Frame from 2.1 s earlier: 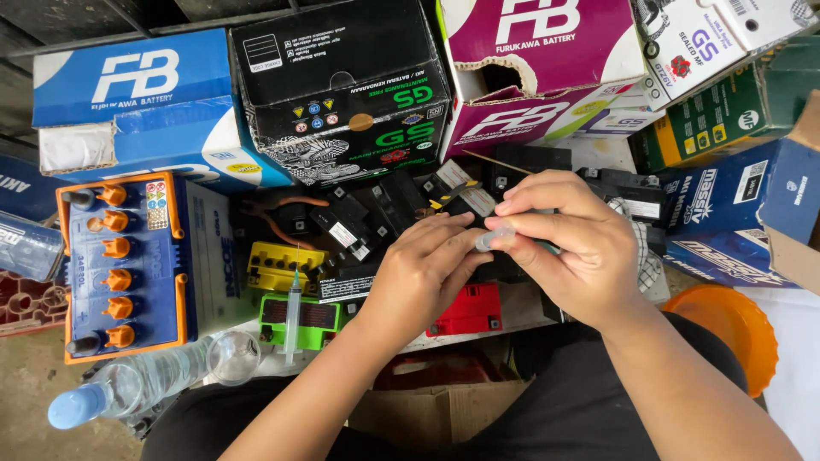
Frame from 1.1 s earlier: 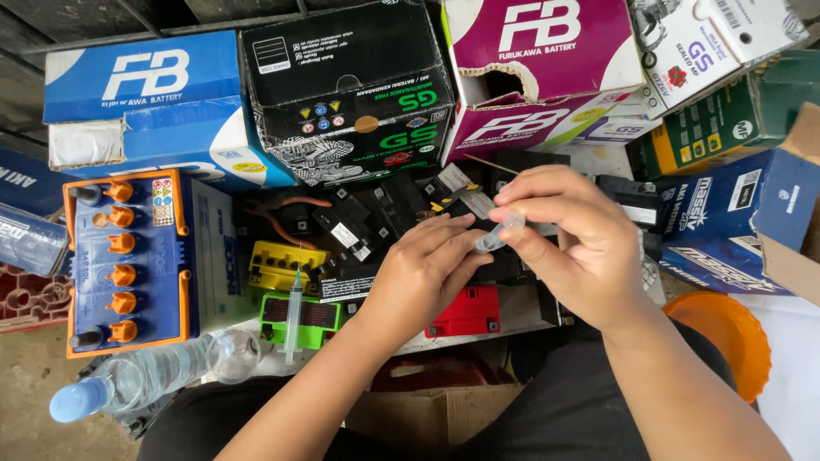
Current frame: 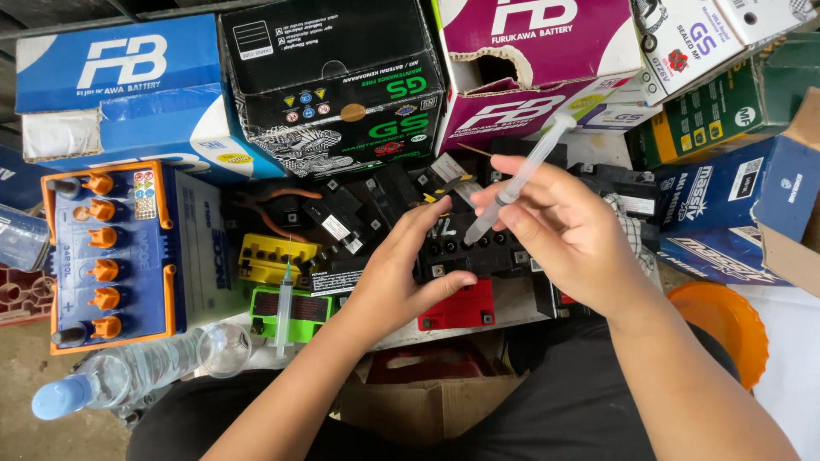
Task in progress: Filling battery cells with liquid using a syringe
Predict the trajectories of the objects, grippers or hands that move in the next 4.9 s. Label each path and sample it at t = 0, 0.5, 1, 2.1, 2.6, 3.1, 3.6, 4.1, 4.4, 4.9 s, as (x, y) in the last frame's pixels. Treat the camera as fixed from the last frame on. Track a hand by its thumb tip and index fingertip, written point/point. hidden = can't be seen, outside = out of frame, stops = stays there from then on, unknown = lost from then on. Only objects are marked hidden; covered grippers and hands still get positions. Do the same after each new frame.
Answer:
clear plastic syringe without needle: (515, 184) (483, 202) (470, 236) (462, 236) (459, 238) (458, 240) (453, 245) (448, 247) (449, 247) (518, 202)
left hand: (472, 284)/(447, 201) (471, 286)/(444, 200) (470, 286)/(443, 201) (467, 286)/(442, 203) (467, 285)/(442, 203) (467, 286)/(442, 203) (467, 287)/(443, 203) (466, 287)/(444, 204) (466, 282)/(444, 200) (466, 287)/(431, 193)
right hand: (509, 221)/(498, 164) (477, 238)/(463, 193) (469, 258)/(449, 232) (471, 261)/(473, 205) (472, 257)/(461, 209) (471, 257)/(460, 222) (463, 258)/(472, 235) (462, 258)/(457, 238) (456, 256)/(451, 238) (517, 213)/(549, 149)

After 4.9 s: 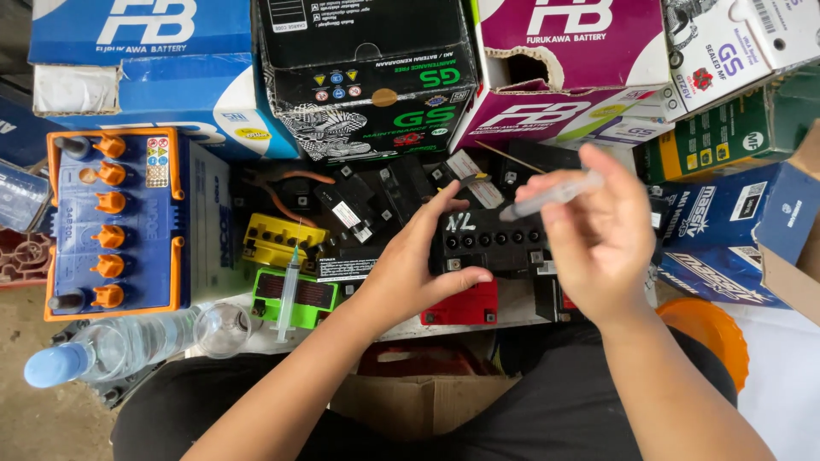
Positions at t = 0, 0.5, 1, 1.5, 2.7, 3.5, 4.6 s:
clear plastic syringe without needle: (551, 197) (550, 159) (538, 165) (538, 168) (538, 168) (529, 172) (598, 183)
small black battery marked 7N: (493, 242) (496, 245) (497, 249) (501, 253) (498, 248) (492, 241) (496, 222)
left hand: (486, 280)/(457, 184) (484, 293)/(467, 214) (488, 294)/(471, 219) (490, 298)/(476, 224) (488, 290)/(467, 218) (485, 286)/(461, 208) (493, 285)/(460, 204)
right hand: (549, 208)/(588, 147) (562, 159)/(584, 126) (546, 163)/(563, 135) (546, 165)/(562, 136) (543, 165)/(551, 140) (533, 167)/(541, 143) (603, 171)/(599, 156)

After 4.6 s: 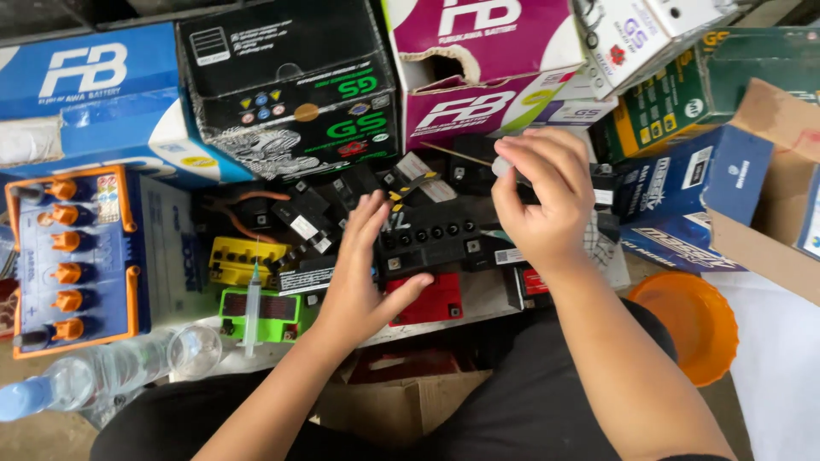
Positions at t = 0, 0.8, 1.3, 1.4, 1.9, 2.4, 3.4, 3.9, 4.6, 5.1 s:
clear plastic syringe without needle: (502, 166) (765, 307) (762, 340) (755, 340) (721, 326) (698, 322) (681, 318) (681, 317) (668, 317) (659, 317)
left hand: (432, 275)/(387, 201) (719, 354)/(768, 319) (733, 335)/(749, 318) (722, 343)/(717, 345) (701, 334)/(701, 333) (673, 340)/(674, 332) (660, 332)/(656, 324) (653, 326)/(653, 325) (633, 313)/(632, 316) (639, 315)/(637, 316)
right hand: (510, 155)/(494, 141) (710, 315)/(770, 315) (723, 343)/(763, 337) (718, 344)/(767, 341) (687, 329)/(723, 325) (686, 326)/(706, 322) (672, 324)/(688, 319) (660, 322)/(686, 319) (647, 323)/(668, 313) (643, 322)/(660, 314)

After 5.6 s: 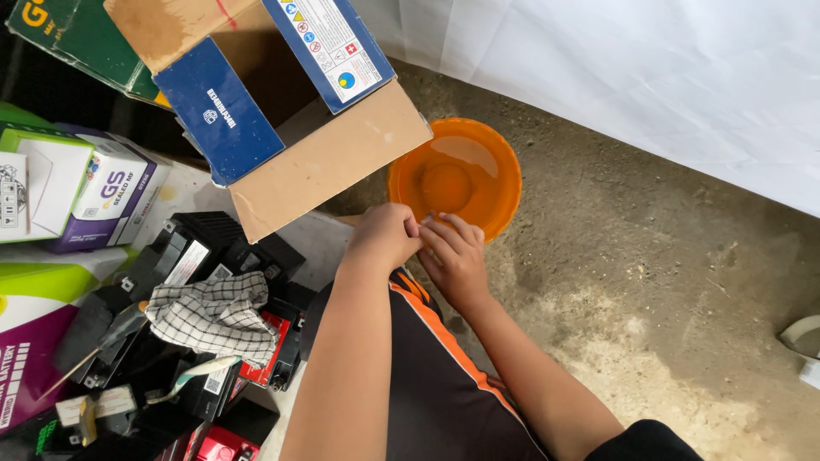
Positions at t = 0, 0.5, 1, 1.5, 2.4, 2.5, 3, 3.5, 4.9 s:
clear plastic syringe without needle: (425, 220) (427, 218) (429, 216) (427, 213) (424, 211) (422, 212) (421, 209) (445, 221) outside
left hand: (413, 240)/(414, 246) (415, 241)/(416, 246) (424, 236)/(422, 239) (425, 236)/(422, 238) (421, 241)/(419, 244) (420, 242)/(418, 246) (418, 248)/(417, 247) (430, 254)/(413, 213) outside
right hand: (422, 241)/(417, 226) (424, 242)/(421, 224) (427, 233)/(423, 219) (427, 233)/(422, 219) (431, 233)/(421, 212) (430, 233)/(420, 211) (425, 231)/(419, 210) (439, 228)/(447, 209) outside

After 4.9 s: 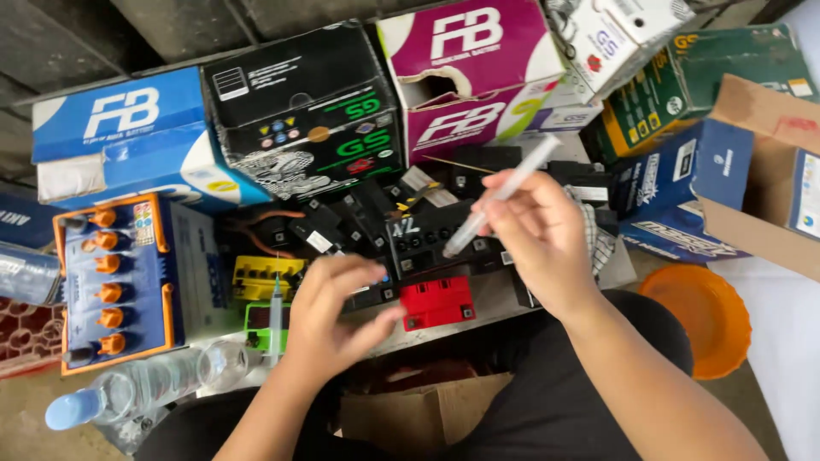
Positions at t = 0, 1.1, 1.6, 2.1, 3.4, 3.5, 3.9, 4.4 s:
clear plastic syringe without needle: (501, 196) (403, 206) (396, 226) (399, 226) (393, 223) stops
left hand: (402, 311)/(377, 271) (399, 273)/(372, 222) (399, 272)/(370, 216) (397, 244)/(391, 224) (399, 272)/(378, 212) stops
right hand: (492, 213)/(489, 185) (393, 226)/(389, 198) (385, 244)/(379, 223) (404, 239)/(378, 190) (408, 243)/(386, 194) (407, 242)/(385, 196) (407, 241)/(382, 198) (406, 240)/(385, 204)

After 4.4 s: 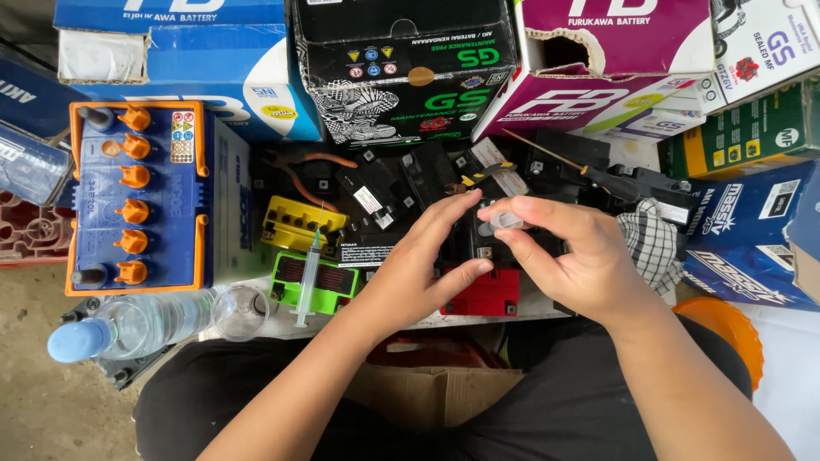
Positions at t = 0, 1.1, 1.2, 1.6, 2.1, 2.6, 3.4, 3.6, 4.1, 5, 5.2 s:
right hand: (507, 240)/(516, 198) (508, 239)/(509, 212) (508, 240)/(509, 211) (509, 239)/(511, 209) (508, 239)/(511, 210) (509, 239)/(510, 213) (508, 235)/(504, 211) (507, 238)/(504, 215) (508, 236)/(503, 215) (511, 234)/(505, 205) (513, 232)/(514, 205)

